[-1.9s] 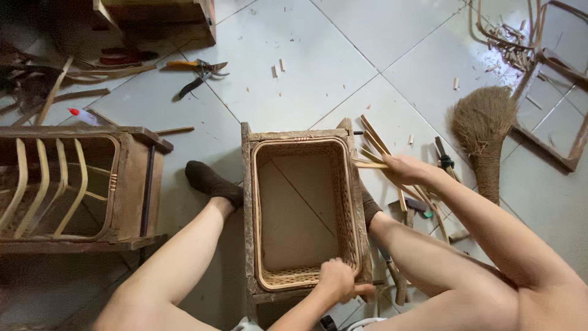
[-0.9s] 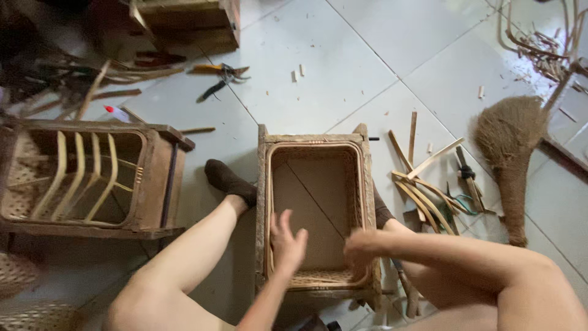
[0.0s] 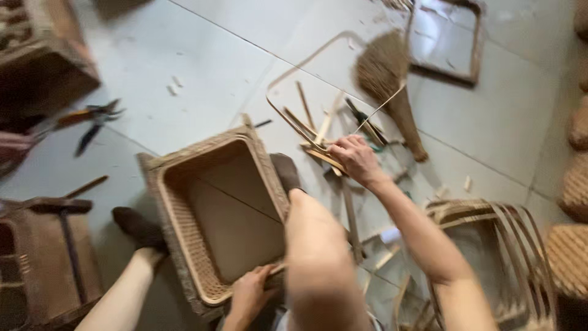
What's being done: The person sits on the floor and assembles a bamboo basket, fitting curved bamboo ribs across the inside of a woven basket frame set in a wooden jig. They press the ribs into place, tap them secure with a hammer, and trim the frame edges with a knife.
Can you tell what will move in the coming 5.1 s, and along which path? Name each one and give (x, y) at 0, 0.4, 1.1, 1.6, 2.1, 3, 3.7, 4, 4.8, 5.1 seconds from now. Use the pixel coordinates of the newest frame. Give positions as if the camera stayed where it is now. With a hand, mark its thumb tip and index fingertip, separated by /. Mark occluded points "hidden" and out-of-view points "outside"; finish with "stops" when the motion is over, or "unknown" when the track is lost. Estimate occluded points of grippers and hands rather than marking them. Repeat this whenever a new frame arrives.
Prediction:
wooden jig with woven basket: (223, 223) (208, 231) (208, 231) (212, 220) (225, 228) (217, 226) (217, 224) (214, 218) stops
thin rectangular bamboo hoop: (335, 94) (346, 140) stops
black socket wrench: hidden (318, 259) (284, 144) hidden hidden (283, 138) (281, 139) (279, 139) (279, 137) (273, 142)
left hand: (276, 290)/(273, 265) (260, 303)/(260, 282) (133, 186)/(116, 182) (150, 183)/(158, 196) (167, 183)/(172, 192) (275, 254)/(271, 254) (266, 247)/(258, 241) (214, 130)/(207, 98) (158, 183)/(158, 188) (156, 185)/(152, 188)
right hand: (331, 155)/(328, 150) (316, 247)/(328, 236) (276, 147)/(276, 136) (240, 151)/(244, 145) (257, 163)/(258, 160) (252, 144)/(252, 139) (250, 162)/(250, 157) (246, 145)/(247, 146) (251, 150)/(248, 136) (257, 158)/(259, 152)

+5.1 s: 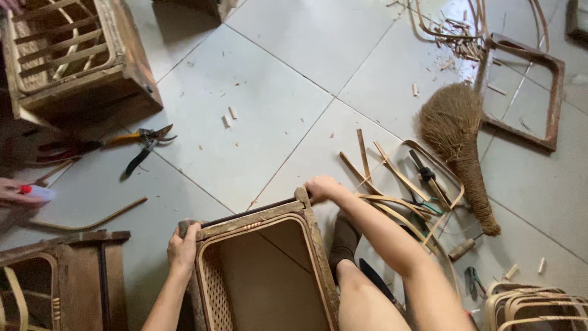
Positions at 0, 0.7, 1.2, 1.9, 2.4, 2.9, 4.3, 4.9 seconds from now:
wooden jig with woven basket: (261, 276) (252, 283) (256, 286) (247, 286) (242, 290) (245, 290) (261, 287) (266, 285)
black socket wrench: (325, 191) (308, 198) (331, 193) (332, 193) (327, 192) (330, 195) (335, 183) (261, 196)
left hand: (198, 224)/(191, 224) (190, 229)/(185, 229) (191, 230)/(188, 229) (184, 231)/(175, 235) (179, 234)/(170, 233) (181, 234)/(170, 228) (194, 227)/(183, 221) (195, 225)/(189, 221)
right hand: (304, 205)/(305, 196) (307, 203)/(302, 190) (314, 216)/(303, 192) (305, 189)/(301, 183) (307, 192)/(298, 188) (304, 194)/(302, 186) (330, 186)/(318, 179) (274, 201)/(251, 190)

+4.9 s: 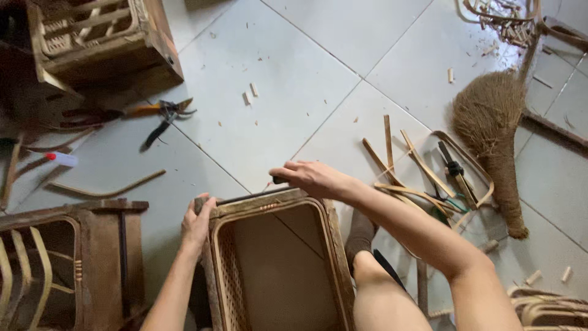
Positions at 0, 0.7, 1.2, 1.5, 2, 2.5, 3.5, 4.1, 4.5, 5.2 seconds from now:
wooden jig with woven basket: (277, 267) (278, 248) (250, 158) (251, 159) (232, 167) (242, 165) (237, 169) (236, 167) (238, 166) (242, 166)
black socket wrench: (280, 178) (321, 186) (366, 203) (352, 218) (354, 227) (339, 237) (340, 244) (374, 241) stops
left hand: (212, 202)/(206, 198) (223, 250)/(212, 229) (229, 260)/(220, 254) (224, 258)/(218, 261) (210, 277)/(207, 288) (211, 268)/(202, 262) (202, 271)/(188, 262) (200, 271)/(191, 261) (200, 273)/(186, 262) (208, 269)/(202, 259)
right hand: (293, 185)/(270, 172) (310, 203)/(312, 172) (368, 211)/(359, 195) (350, 228)/(344, 215) (326, 228)/(325, 225) (340, 249)/(337, 237) (338, 241)/(332, 229) (341, 238)/(336, 227) (344, 238)/(334, 229) (341, 247)/(336, 231)

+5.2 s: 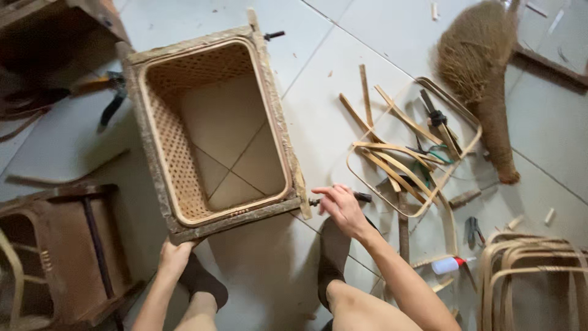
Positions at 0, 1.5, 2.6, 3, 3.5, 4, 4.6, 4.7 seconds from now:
wooden jig with woven basket: (215, 132) (228, 142) (241, 134) (243, 134) (244, 135) (234, 143) (234, 146) (242, 149)
wooden-handled hammer: (403, 225) (420, 211) (332, 245) (328, 245) (335, 238) (366, 258) (406, 218) (406, 218)
left hand: (193, 239)/(187, 230) (220, 243)/(204, 219) (228, 235)/(213, 216) (228, 237)/(209, 216) (226, 239)/(210, 219) (218, 244)/(210, 224) (223, 251)/(215, 258) (237, 250)/(229, 259)
right hand: (321, 207)/(316, 191) (409, 216)/(425, 196) (362, 271)/(341, 246) (361, 268)/(343, 245) (364, 260)/(349, 240) (375, 285)/(381, 265) (384, 246)/(391, 232) (385, 246)/(390, 232)

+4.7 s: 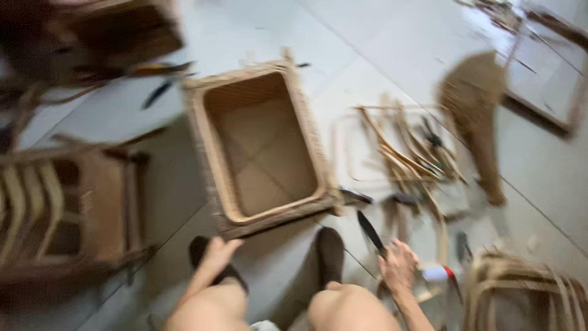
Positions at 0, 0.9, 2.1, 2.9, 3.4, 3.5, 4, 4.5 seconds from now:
wooden jig with woven basket: (262, 149) (263, 156) (270, 141) (271, 137) stops
dark-bladed knife: (379, 243) (142, 218) (195, 124) (179, 206) (170, 218) (171, 219) (189, 210) (206, 234)
left hand: (241, 241)/(231, 249) (249, 216)/(237, 202) (257, 215)/(240, 196) (261, 219)/(242, 196) (269, 229)/(239, 195) (268, 229)/(241, 196) (265, 231)/(248, 199) (262, 230)/(249, 206)
right hand: (379, 259)/(385, 246) (219, 230)/(215, 194) (220, 125)/(221, 109) (244, 200)/(248, 183) (239, 214)/(247, 199) (240, 213)/(245, 200) (263, 217)/(258, 192) (301, 231)/(284, 217)

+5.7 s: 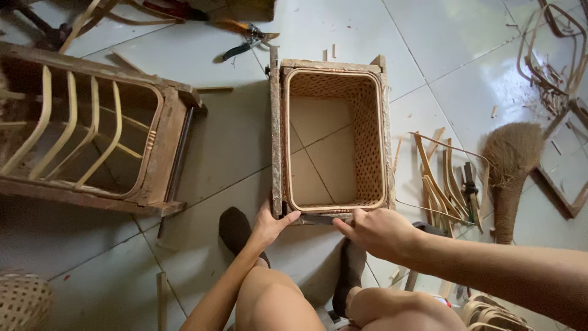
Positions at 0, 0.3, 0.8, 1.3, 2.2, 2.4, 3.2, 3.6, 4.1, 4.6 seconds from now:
wooden jig with woven basket: (333, 141) (332, 143) (332, 144) (329, 148) stops
dark-bladed knife: (329, 221) (337, 222) (403, 222) (400, 222) (405, 218) (405, 219) (400, 117) (389, 112) (410, 158) (410, 230)
left hand: (297, 213)/(279, 193) (297, 215)/(280, 199) (296, 216)/(276, 193) (293, 218)/(275, 198) (293, 219)/(277, 202) (294, 219)/(277, 204) (289, 218)/(276, 209) (288, 220)/(274, 211) (291, 219)/(274, 202) (290, 220)/(276, 207)
right hand: (364, 235)/(336, 220) (369, 242)/(342, 221) (435, 242)/(410, 220) (437, 238)/(409, 221) (421, 248)/(416, 222) (419, 248)/(413, 220) (405, 131)/(402, 114) (399, 133)/(393, 111) (422, 177)/(417, 159) (425, 250)/(415, 230)

